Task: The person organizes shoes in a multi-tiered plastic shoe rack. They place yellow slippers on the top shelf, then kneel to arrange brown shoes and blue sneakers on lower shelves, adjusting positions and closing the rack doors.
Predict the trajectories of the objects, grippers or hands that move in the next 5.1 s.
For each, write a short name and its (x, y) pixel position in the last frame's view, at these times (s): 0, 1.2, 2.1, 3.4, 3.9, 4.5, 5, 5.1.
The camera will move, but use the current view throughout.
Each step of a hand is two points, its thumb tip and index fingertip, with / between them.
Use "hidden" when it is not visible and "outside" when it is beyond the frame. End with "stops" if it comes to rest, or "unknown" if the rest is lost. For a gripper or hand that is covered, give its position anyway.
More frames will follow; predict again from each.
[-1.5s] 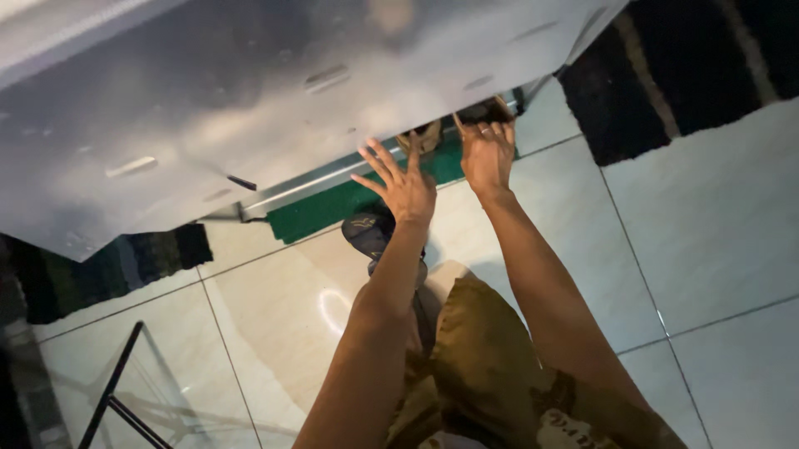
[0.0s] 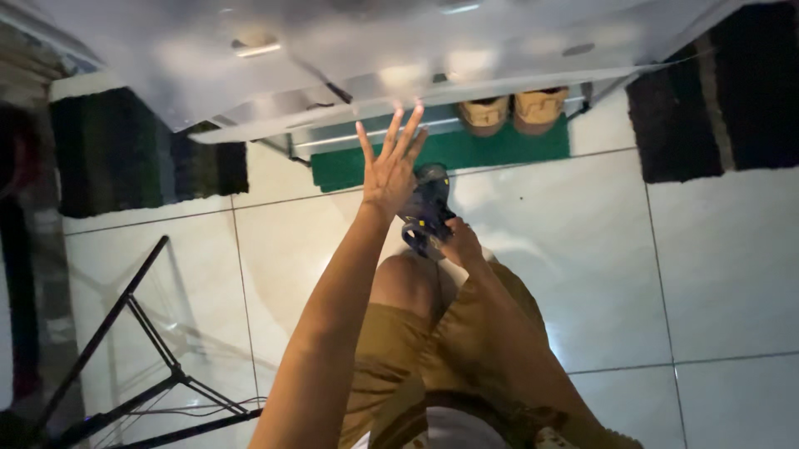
dark blue strap sandal: (431, 200) (430, 134) (419, 114) stops
dark blue strap sandal: (417, 234) (417, 234) (430, 210) (394, 136) (406, 138) hidden hidden hidden
translucent plastic rack flap: (418, 109) (420, 110) (426, 110) (449, 107) (461, 106) (457, 104) (455, 90) (457, 85)
left hand: (404, 170)/(423, 129) (399, 176)/(408, 121) (400, 175)/(407, 126) (405, 180)/(413, 138) (404, 180)/(414, 139) (407, 171)/(389, 129) (352, 103)/(355, 97) (356, 99)/(366, 89)
right hand: (437, 235)/(451, 220) (453, 142)/(461, 136) (450, 225)/(458, 231) (418, 126)/(424, 119) (419, 132)/(421, 139) (522, 126)/(498, 120) (566, 51)/(549, 49) (559, 52)/(542, 40)

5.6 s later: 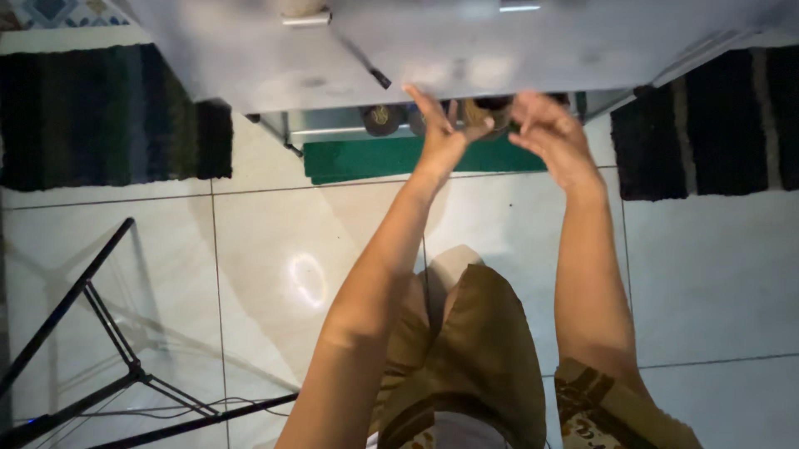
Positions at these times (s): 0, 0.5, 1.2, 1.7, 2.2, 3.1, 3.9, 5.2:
translucent plastic rack flap: (456, 82) (510, 36) (524, 38) (485, 116) (446, 121) (431, 86) (421, 127) (421, 127)
translucent plastic rack flap: (460, 58) (460, 58) (460, 58) (460, 58) (460, 58) (460, 58) (460, 58) outside
left hand: (485, 121)/(407, 88) (483, 138)/(405, 93) (470, 123)/(397, 102) (366, 155)/(360, 141) (350, 161)/(349, 160) (352, 118)/(349, 125) (335, 95)/(327, 93) (458, 2)/outside
right hand: (530, 135)/(525, 110) (495, 143)/(501, 121) (561, 120)/(564, 112) (588, 138)/(586, 134) (548, 140)/(550, 141) (542, 121)/(550, 126) (582, 83)/(562, 81) outside

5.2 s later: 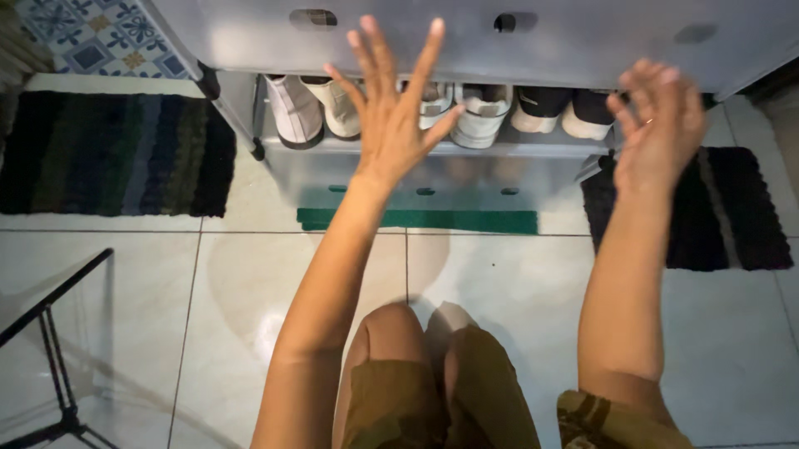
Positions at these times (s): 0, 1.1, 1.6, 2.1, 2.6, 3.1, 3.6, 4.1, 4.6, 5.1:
black sneaker with white sole: (539, 109) (541, 130) (540, 130) (540, 130) (536, 125) (543, 121) stops
black sneaker with white sole: (591, 112) (591, 112) (597, 127) (603, 122) (597, 128) stops
white low-top sneaker: (432, 106) (432, 106) (432, 106) (432, 106) (432, 106) (432, 117) (433, 124) (416, 124) (420, 115) (420, 115)
white high-top sneaker: (337, 107) (337, 107) (337, 107) (337, 107) (337, 107) (337, 107) (337, 107) (337, 107) (361, 111) (368, 115)
left hand: (465, 104)/(429, 32) (485, 92)/(525, 36) (501, 84)/(523, 34) (494, 84)/(517, 34) (440, 88)/(490, 41) (443, 83)/(488, 37) (407, 104)/(459, 56) (387, 119)/(431, 88) (374, 116)/(391, 100) (327, 105)/(358, 90)
right hand: (654, 80)/(645, 78) (546, 138)/(555, 126) (602, 126)/(612, 104) (558, 143)/(578, 115) (526, 132)/(546, 101) (482, 124)/(485, 96) (444, 123)/(439, 99) (430, 124)/(434, 95) (370, 120)/(375, 91) (398, 110)/(404, 76)

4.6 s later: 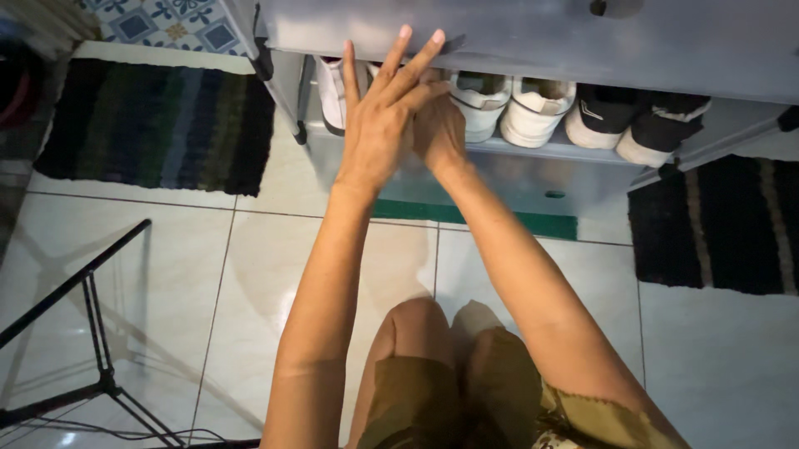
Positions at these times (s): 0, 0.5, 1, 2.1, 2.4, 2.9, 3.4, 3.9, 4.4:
translucent plastic rack flap: (543, 32) (540, 33) (542, 35) (557, 32) (560, 30) (562, 34) (556, 35) stops
black sneaker with white sole: (663, 130) (663, 130) (663, 130) (663, 130) (663, 130) (663, 130) (663, 130) (652, 130) (640, 125)
white low-top sneaker: (537, 111) (537, 111) (537, 111) (537, 111) (517, 108) (534, 118) stops
white high-top sneaker with dark sole: (332, 96) (332, 96) (357, 102) hidden hidden (351, 93) stops
left hand: (423, 101)/(443, 85) (375, 86)/(409, 71) (355, 94)/(377, 67) (353, 90)/(380, 68) (361, 92)/(385, 81) (407, 88)/(412, 69) (428, 93)/(435, 73) (429, 89)/(430, 78) (433, 85)/(428, 80)
right hand: (410, 103)/(419, 73) (442, 95)/(454, 59) (359, 123)/(378, 87) (475, 111)/(492, 89) (505, 110)/(520, 86) (547, 109)/(564, 95) (584, 127)/(606, 105) (651, 138)/(674, 121) (621, 124)/(647, 107)

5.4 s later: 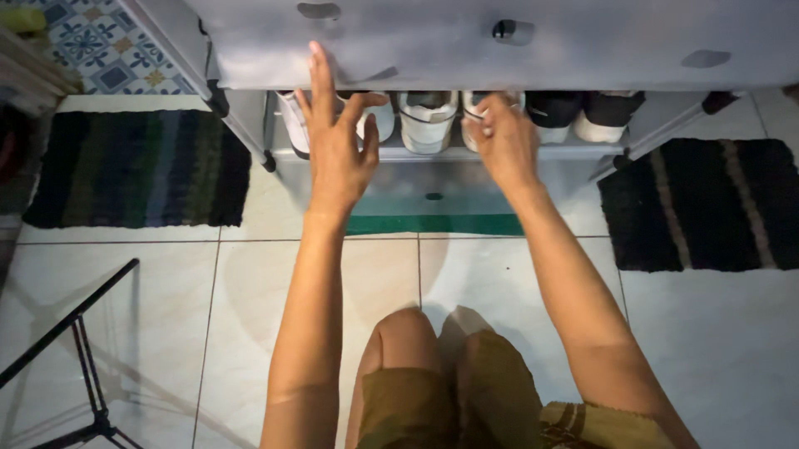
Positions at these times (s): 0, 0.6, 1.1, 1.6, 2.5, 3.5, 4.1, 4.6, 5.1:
translucent plastic rack flap: (487, 42) (478, 44) (475, 45) (491, 59) (486, 100) (462, 151) (455, 140) stops
left hand: (365, 120)/(379, 100) (341, 131)/(368, 95) (343, 127)/(366, 89) (344, 106)/(323, 72) (263, 114)/(260, 95) (310, 166)/(312, 161) (311, 148)/(312, 168) (327, 118)/(323, 105) (319, 106)/(333, 114)
right hand: (470, 125)/(481, 113) (392, 140)/(389, 134) (409, 131)/(405, 122) (583, 105)/(580, 99) (755, 112)/(661, 90) (593, 165)/(589, 158) (583, 144)/(580, 160) (628, 104)/(592, 108) (653, 102)/(639, 98)

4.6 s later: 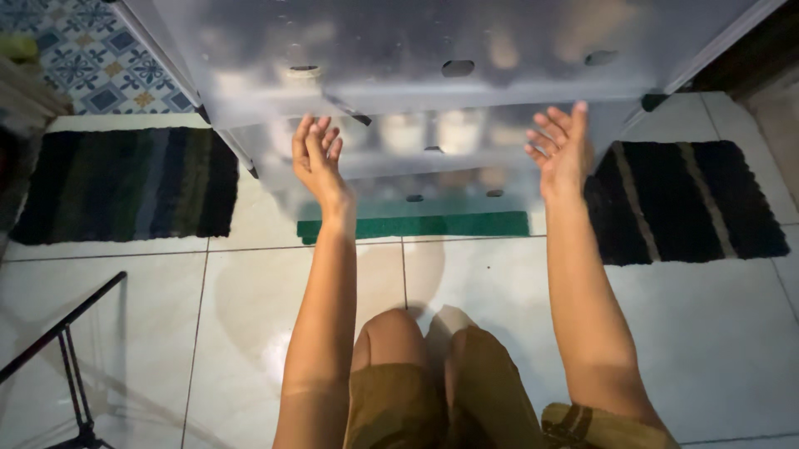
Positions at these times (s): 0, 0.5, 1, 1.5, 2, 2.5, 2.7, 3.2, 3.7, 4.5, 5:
translucent plastic rack flap: (452, 50) (458, 53) outside outside outside outside outside outside outside outside outside
black strappy sandal: hidden hidden (450, 8) (450, 8) (450, 8) (450, 8) (450, 8) outside outside outside outside
left hand: (314, 131)/(310, 121) (305, 114)/(317, 122) (290, 58)/(298, 29) (456, 28)/outside (456, 27)/outside (425, 16)/outside (398, 15)/outside (393, 8)/outside (382, 18)/outside (398, 5)/outside (318, 4)/outside
right hand: (578, 111)/(550, 118) (594, 104)/(584, 103) (734, 16)/(715, 3) outside (590, 26)/(647, 8) (586, 25)/(645, 5) (572, 35)/(633, 15) (424, 72)/(429, 28) (434, 72)/(438, 33) (408, 34)/(418, 9) (374, 61)/(390, 26)

